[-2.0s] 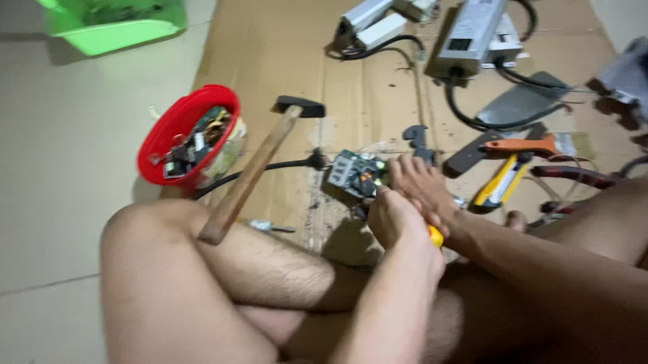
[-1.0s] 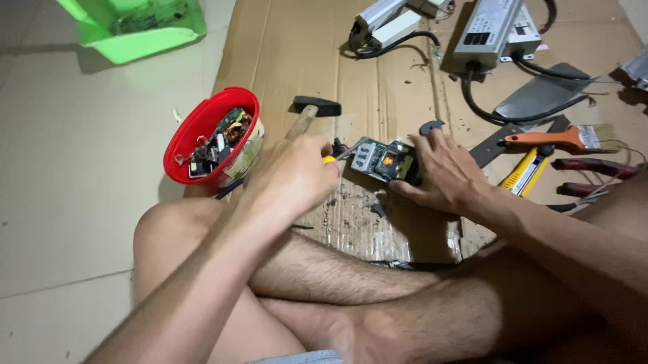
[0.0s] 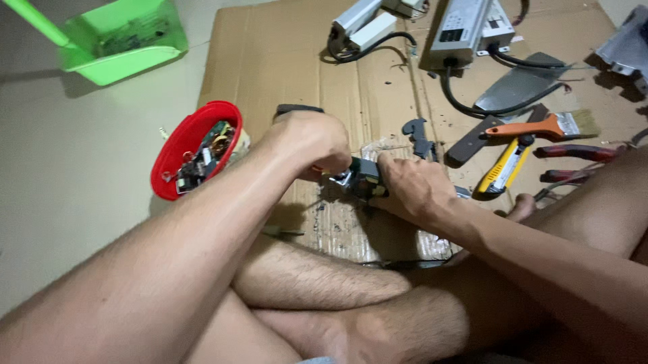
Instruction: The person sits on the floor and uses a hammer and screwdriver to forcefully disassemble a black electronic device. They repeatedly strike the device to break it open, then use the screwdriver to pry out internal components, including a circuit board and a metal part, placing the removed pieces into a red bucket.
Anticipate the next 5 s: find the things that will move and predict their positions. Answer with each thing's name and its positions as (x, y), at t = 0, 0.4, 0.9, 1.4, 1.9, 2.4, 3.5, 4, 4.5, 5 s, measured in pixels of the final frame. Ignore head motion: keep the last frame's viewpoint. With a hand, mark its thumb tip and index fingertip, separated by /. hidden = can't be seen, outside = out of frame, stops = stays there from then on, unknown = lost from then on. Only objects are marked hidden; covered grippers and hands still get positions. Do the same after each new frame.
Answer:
yellow and red screwdriver: hidden hidden hidden hidden (303, 172) (303, 172) (307, 181) (276, 176) (254, 208) (254, 208)
grey metal heat sink bracket: (342, 179) (344, 171) (348, 163) (346, 169) (345, 174) (343, 179) (367, 182) (369, 163) (351, 190) (356, 192)
black power supply with exposed circuit board: (379, 180) (377, 169) (386, 167) (390, 165) (390, 166) (388, 165) (406, 166) stops
left hand: (334, 171)/(326, 167) (320, 198)/(323, 203) (320, 198)/(322, 200) (354, 160)/(353, 154) (358, 177)/(349, 170) (346, 198)/(332, 180) (314, 209)/(305, 195) (311, 198)/(304, 189) (336, 197)/(338, 202) (282, 214)/(282, 213)
right hand: (376, 204)/(393, 176) (368, 158)/(398, 170) (378, 153)/(399, 144) (368, 175)/(391, 148) (370, 176)/(393, 152) (367, 169)/(393, 146) (383, 189)/(378, 184) (386, 171)/(385, 162) (372, 180)/(373, 181) (375, 177)/(380, 184)

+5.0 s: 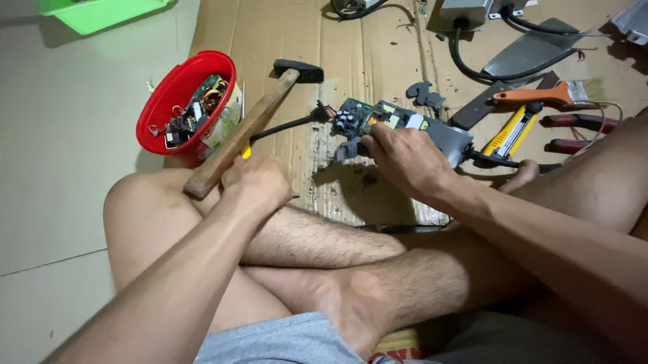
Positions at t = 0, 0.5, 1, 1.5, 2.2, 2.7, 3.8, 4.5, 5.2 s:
small amber-handled screwdriver: hidden (282, 137) (291, 143) (317, 173) (325, 168) (315, 173) (314, 174) (309, 171) (305, 167)
grey metal heat sink bracket: (350, 152) (354, 166) (354, 156) (358, 171) (356, 152) (349, 156) (343, 176) (349, 163) (340, 173)
left hand: (272, 177)/(272, 177) (287, 150)/(283, 148) (296, 157)/(291, 175) (317, 176)/(313, 177) (313, 162)/(321, 164) (313, 174)/(315, 171) (315, 177)/(319, 180) (340, 189)/(337, 184) (309, 181)/(314, 182)
right hand: (371, 138)/(376, 146) (372, 153)/(373, 152) (372, 155)/(370, 151) (371, 154)/(369, 152) (377, 144)/(379, 151) (339, 165)/(365, 158) (346, 179)/(354, 168) (356, 179)/(357, 166) (350, 178)/(359, 165)

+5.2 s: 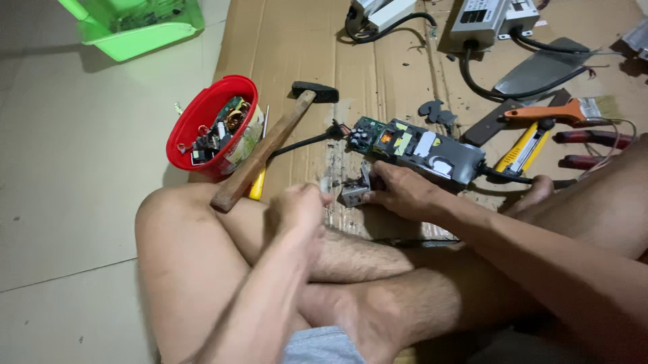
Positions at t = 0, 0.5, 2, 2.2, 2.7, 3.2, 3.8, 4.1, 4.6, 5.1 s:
yellow and red screwdriver: (259, 175) (259, 175) (259, 175) (259, 175) (259, 175) (259, 175) (259, 175) (259, 175) (259, 175) (262, 159)
small amber-handled screwdriver: (324, 186) (338, 192) (336, 189) (328, 194) (332, 197) (311, 167) (324, 184) (330, 192) (319, 184) (333, 186)
left hand: (327, 198)/(331, 199) (336, 195)/(342, 198) (331, 184)/(337, 183) (329, 194)/(333, 190) (327, 189)/(333, 189) (317, 172)/(320, 172) (328, 187)/(331, 179) (332, 194)/(335, 188) (315, 188)/(321, 180) (281, 188)/(276, 181)

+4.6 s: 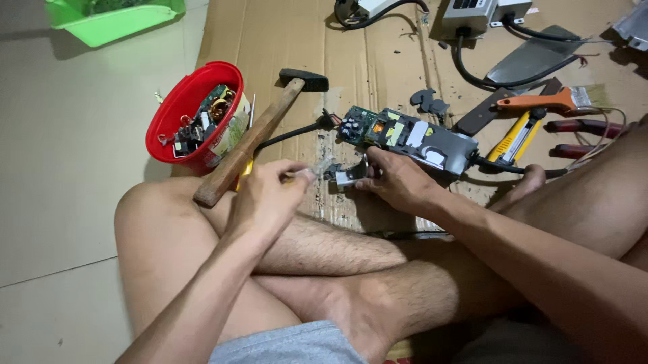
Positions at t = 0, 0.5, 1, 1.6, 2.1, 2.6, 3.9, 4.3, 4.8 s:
yellow and red screwdriver: (247, 166) (248, 149) (295, 161) (308, 159) (311, 159) (327, 158) (316, 206) (307, 196) (334, 198)
small amber-handled screwdriver: (309, 174) (330, 171) stops
grey metal heat sink bracket: (350, 174) (351, 174) (347, 174) (349, 175) (349, 174) (348, 176) (358, 176) (388, 174) (388, 172)
left hand: (304, 180)/(311, 171) (269, 180)/(264, 173) (296, 170)/(284, 157) (299, 163)/(296, 173) (305, 163)/(303, 166) (321, 166)/(315, 155) (317, 213)/(306, 213) (313, 208)/(301, 207) (335, 206)/(322, 213)
right hand: (356, 184)/(370, 173) (360, 183)/(369, 167) (355, 182)/(365, 171) (356, 183)/(365, 173) (355, 183)/(364, 172) (355, 183)/(363, 172) (358, 161)/(365, 164) (385, 130)/(364, 151) (375, 137)/(377, 149)

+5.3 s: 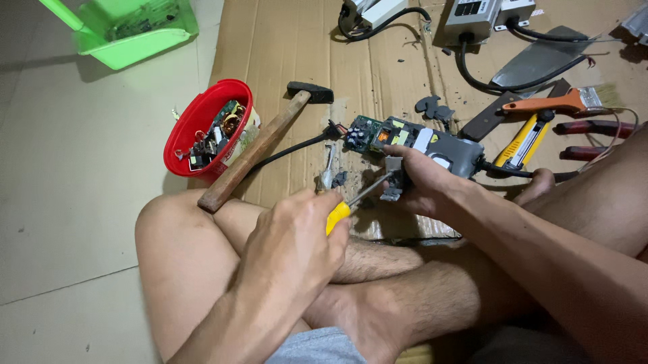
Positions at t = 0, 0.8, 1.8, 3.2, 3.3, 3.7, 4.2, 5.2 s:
yellow and red screwdriver: (341, 210) (362, 213) (357, 207) (353, 202) (354, 205) (351, 201) (345, 205) (345, 214)
grey metal heat sink bracket: (393, 179) (404, 175) (406, 171) (401, 166) (402, 168) (401, 167) (402, 166) (396, 172)
left hand: (342, 220)/(333, 220) (362, 203)/(371, 220) (352, 224)/(346, 210) (353, 216)/(342, 219) (345, 198)/(354, 225) (344, 219)/(329, 212) (323, 231)/(315, 216) (337, 245)/(315, 223)
right hand: (380, 147)/(380, 158) (387, 154)/(391, 159) (401, 138)/(403, 144) (402, 137)/(401, 141) (403, 139)/(404, 142) (403, 138)/(401, 139) (402, 137)/(401, 143) (395, 137)/(393, 142)

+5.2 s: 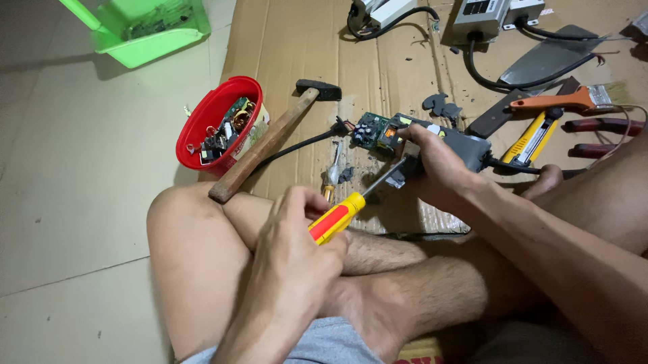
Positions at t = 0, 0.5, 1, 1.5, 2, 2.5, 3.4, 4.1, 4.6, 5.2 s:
yellow and red screwdriver: (352, 204) (359, 208) (357, 213) (363, 223) (357, 218) (362, 218) (367, 226) (364, 165) (407, 212) (407, 212)
left hand: (344, 234)/(322, 213) (365, 237)/(333, 227) (359, 235)/(332, 231) (371, 246)/(343, 245) (346, 222)/(342, 235) (366, 234)/(350, 238) (376, 202)/(389, 236) (365, 180)/(347, 165) (387, 173)/(385, 170) (387, 178)/(390, 189)
right hand: (402, 132)/(401, 138) (401, 135)/(399, 139) (400, 137)/(397, 141) (396, 145)/(394, 151) (396, 141)/(396, 148) (399, 141)/(398, 146) (398, 141)/(398, 146) (373, 129)/(382, 139) (375, 136)/(372, 147) (373, 132)/(373, 139)

